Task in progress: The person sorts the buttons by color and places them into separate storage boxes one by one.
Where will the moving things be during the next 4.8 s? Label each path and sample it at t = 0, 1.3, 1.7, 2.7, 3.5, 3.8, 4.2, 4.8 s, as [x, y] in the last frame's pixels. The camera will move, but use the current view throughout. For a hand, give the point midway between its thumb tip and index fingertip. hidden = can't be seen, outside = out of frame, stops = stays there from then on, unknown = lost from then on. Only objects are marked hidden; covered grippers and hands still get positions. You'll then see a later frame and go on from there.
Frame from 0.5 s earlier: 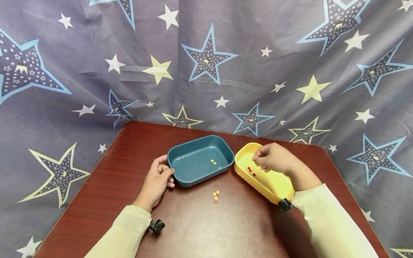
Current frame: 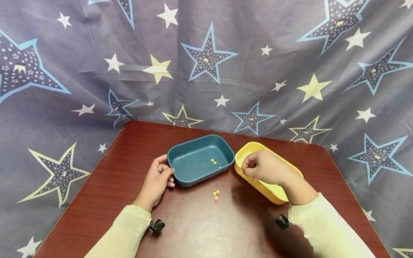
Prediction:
small yellow button: [218, 191] [218, 191] [218, 192] [219, 192] [221, 194] [222, 194] [223, 195] [229, 187]
right hand: [240, 172] [216, 191] [216, 192] [217, 192] [220, 194] [221, 194] [221, 196] [226, 187]

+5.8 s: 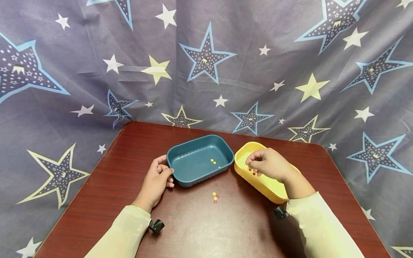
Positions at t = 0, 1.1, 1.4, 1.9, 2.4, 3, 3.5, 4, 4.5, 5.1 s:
right hand: [244, 165] [250, 160] [250, 160] [246, 159] [233, 176] [220, 190] [215, 195] stops

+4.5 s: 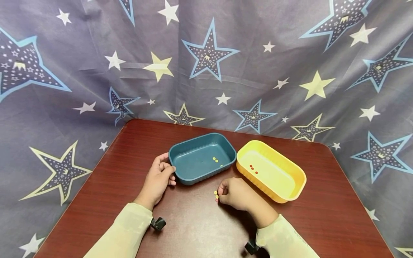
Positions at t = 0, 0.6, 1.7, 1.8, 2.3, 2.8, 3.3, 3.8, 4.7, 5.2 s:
small red button: [219, 196] [219, 195] [222, 192] [224, 191] [234, 181] [249, 166] [259, 164] [259, 166] [256, 168] [253, 171]
right hand: [217, 197] [217, 196] [219, 192] [220, 190] [230, 181] [245, 167] [253, 163] [254, 165] stops

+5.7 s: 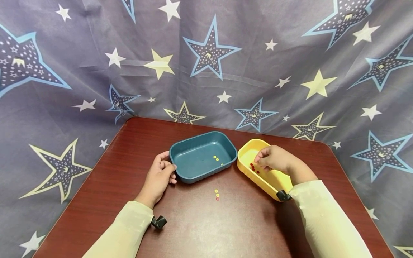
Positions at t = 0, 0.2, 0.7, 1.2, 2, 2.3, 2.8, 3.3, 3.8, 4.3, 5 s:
small yellow button: [217, 195] [217, 195] [217, 195] [217, 195] [217, 196] hidden hidden hidden [219, 195] [220, 192] [226, 179]
right hand: [253, 164] [252, 163] [247, 165] [234, 180] [215, 196] [213, 196] [215, 197] [215, 197] [216, 195] [217, 192] [222, 179]

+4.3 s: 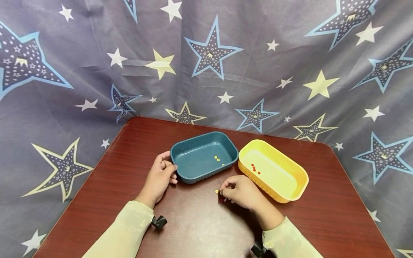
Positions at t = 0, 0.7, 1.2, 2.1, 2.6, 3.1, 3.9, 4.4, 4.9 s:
small yellow button: [221, 193] [227, 180] [229, 165] [223, 152] [222, 156] [220, 165] stops
right hand: [218, 192] [223, 179] [225, 164] [218, 151] [217, 151] [219, 157] [217, 182] [214, 188] [212, 189]

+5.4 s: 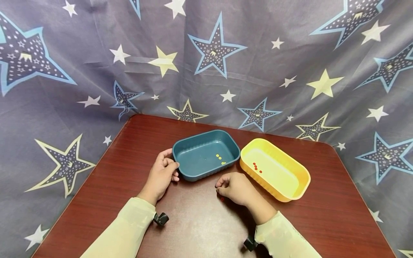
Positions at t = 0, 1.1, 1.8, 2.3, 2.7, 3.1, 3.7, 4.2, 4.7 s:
small yellow button: [217, 188] [219, 188] [221, 188] [223, 182] [224, 174] [223, 167] [220, 156] [219, 157] hidden
right hand: [214, 189] [218, 190] [220, 188] [221, 182] [221, 174] [220, 167] [216, 157] [215, 154] [217, 159]

